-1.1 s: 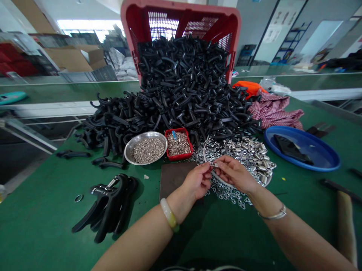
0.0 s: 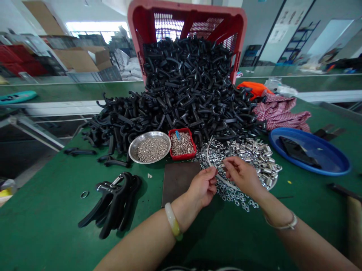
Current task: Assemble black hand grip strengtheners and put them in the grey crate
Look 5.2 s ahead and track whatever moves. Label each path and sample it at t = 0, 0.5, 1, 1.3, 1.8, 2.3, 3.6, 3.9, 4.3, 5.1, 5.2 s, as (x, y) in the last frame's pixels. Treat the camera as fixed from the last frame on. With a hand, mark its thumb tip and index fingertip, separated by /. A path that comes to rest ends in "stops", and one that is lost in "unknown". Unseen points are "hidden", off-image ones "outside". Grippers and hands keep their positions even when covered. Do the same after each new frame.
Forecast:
silver metal spring: (223, 165) (230, 158) (240, 159) (241, 154) (244, 150) (212, 153) (200, 162) (199, 163) (191, 162) (191, 162) (198, 160)
black curved grip handle: hidden hidden (200, 131) (205, 135) (209, 143) (205, 179) (197, 180) (197, 182) (191, 179) stops
small black adjustment knob: hidden hidden hidden hidden hidden hidden hidden hidden (234, 137) (219, 144) (208, 154)
left hand: (218, 167)/(214, 170) (205, 147)/(203, 144) (201, 137)/(197, 132) (208, 141)/(203, 138) (210, 140)/(212, 137) (204, 158)/(210, 168) (196, 161)/(201, 171) (196, 160)/(201, 171) (197, 161)/(198, 167) (195, 161)/(197, 167) (192, 159)/(198, 168)
right hand: (224, 163)/(223, 163) (233, 157)/(231, 153) (243, 156)/(239, 154) (245, 152)/(241, 151) (248, 148)/(245, 147) (216, 151)/(212, 150) (205, 165)/(203, 160) (197, 167)/(200, 165) (231, 140)/(231, 143) (218, 147)/(218, 143) (206, 157)/(207, 151)

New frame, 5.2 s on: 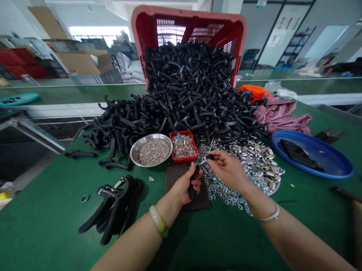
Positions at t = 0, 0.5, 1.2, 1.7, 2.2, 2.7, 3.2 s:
silver metal spring: (200, 163) (193, 162) (188, 157) (185, 165) (183, 164) (194, 164) hidden
black curved grip handle: (193, 185) (191, 183) (190, 170) (188, 176) (188, 175) (191, 174) (186, 178)
small black adjustment knob: (210, 157) (193, 182) (202, 168) (197, 167) (196, 167) (197, 177) (189, 181)
left hand: (194, 163)/(200, 171) (180, 168)/(194, 179) (198, 166)/(194, 170) (193, 163)/(192, 172) (191, 162)/(190, 170) (203, 183)/(193, 174) (192, 190)/(184, 174)
right hand: (209, 161)/(209, 155) (199, 199)/(187, 191) (206, 159)/(206, 183) (195, 167)/(200, 170) (198, 164)/(201, 182) (199, 169)/(203, 192) (194, 177)/(196, 175)

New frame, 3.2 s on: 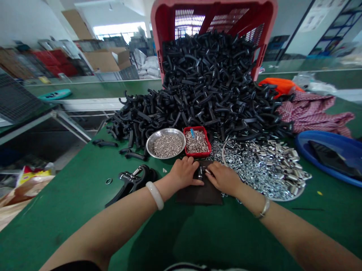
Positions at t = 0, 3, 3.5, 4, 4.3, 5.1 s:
silver metal spring: hidden hidden (208, 161) hidden hidden (215, 157)
black curved grip handle: (199, 173) (196, 172) (198, 166) (217, 163) (207, 169) (199, 180)
black hooked lever handle: (134, 154) (134, 154) (134, 154) (134, 154) (135, 155) (175, 167)
small black adjustment knob: (201, 177) (202, 176) (204, 169) (222, 171) (221, 170) hidden
left hand: (205, 186)/(197, 169) (204, 185)/(195, 167) (208, 176)/(195, 160) (228, 181)/(214, 157) (137, 148)/(129, 155) (179, 144)/(183, 159)
right hand: (207, 173)/(209, 172) (257, 217)/(245, 193) unknown

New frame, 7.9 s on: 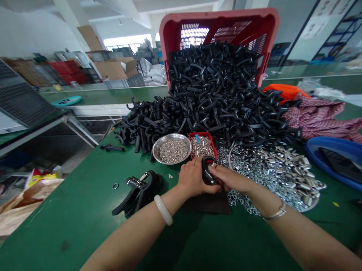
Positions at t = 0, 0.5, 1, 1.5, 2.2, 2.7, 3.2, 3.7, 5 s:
black curved grip handle: (208, 178) (208, 181) (198, 183) (198, 183) (204, 184) (204, 185) (207, 187) (206, 179) (207, 181)
black hooked lever handle: (205, 162) (210, 168) (208, 170) (208, 170) (209, 170) (210, 169) (205, 169) (210, 169) (203, 167)
small silver rivet pin: hidden hidden (208, 147) (220, 170) (214, 169) (218, 172) hidden hidden hidden
left hand: (219, 188)/(204, 158) (216, 192)/(209, 164) (202, 153)/(200, 152) (205, 164)/(208, 163) (206, 171)/(205, 172) (206, 173)/(205, 173) (215, 193)/(207, 175) (216, 183)/(207, 173) (209, 187)/(201, 161)
right hand: (213, 161)/(211, 172) (204, 150)/(207, 151) (208, 148)/(208, 148) (226, 171)/(220, 172) (219, 175)/(218, 179) (222, 175)/(218, 175) (227, 180)/(219, 174) (221, 178)/(219, 173) (212, 164)/(217, 167)

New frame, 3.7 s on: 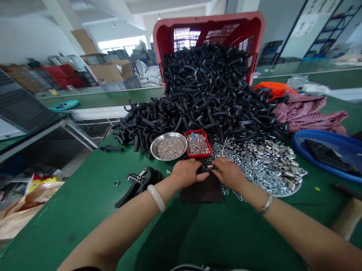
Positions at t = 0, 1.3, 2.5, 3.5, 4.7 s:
black curved grip handle: (201, 172) (202, 174) (201, 175) (200, 176) (196, 180)
black hooked lever handle: (203, 162) (197, 161) (196, 162) (195, 162) (190, 170)
blue-handled awl: (193, 137) (193, 137) (216, 155) (218, 155) (202, 135)
left hand: (209, 174)/(202, 166) (203, 179)/(196, 157) (203, 179)/(195, 157) (197, 179)/(194, 157) (171, 148)/(169, 150)
right hand: (214, 170)/(212, 166) (207, 159)/(211, 161) (207, 160)/(210, 158) (207, 157)/(211, 158) unknown

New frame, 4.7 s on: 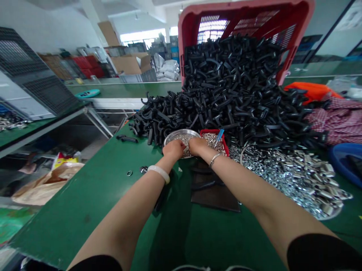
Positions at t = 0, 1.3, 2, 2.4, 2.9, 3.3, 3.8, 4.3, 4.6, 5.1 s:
black curved grip handle: (206, 184) (206, 184) (206, 184) (206, 184) (206, 184) (206, 184) (206, 184) (206, 184) (212, 181) (212, 181)
black hooked lever handle: (202, 171) (202, 171) (202, 171) (202, 171) (202, 171) (202, 171) (202, 171) (202, 171) (216, 167) (216, 167)
small silver rivet cap: hidden (218, 155) (190, 141) (202, 146) (220, 154) (216, 157) (221, 159) (227, 167) (227, 171) (226, 171)
left hand: (184, 146)/(182, 147) (196, 149)/(195, 150) (189, 146)/(188, 148) (200, 149)/(199, 152) (219, 157)/(218, 161) (221, 161)/(219, 166) (219, 161)/(219, 163) (214, 160)/(214, 164) (214, 165)/(213, 167) (214, 165)/(213, 166)

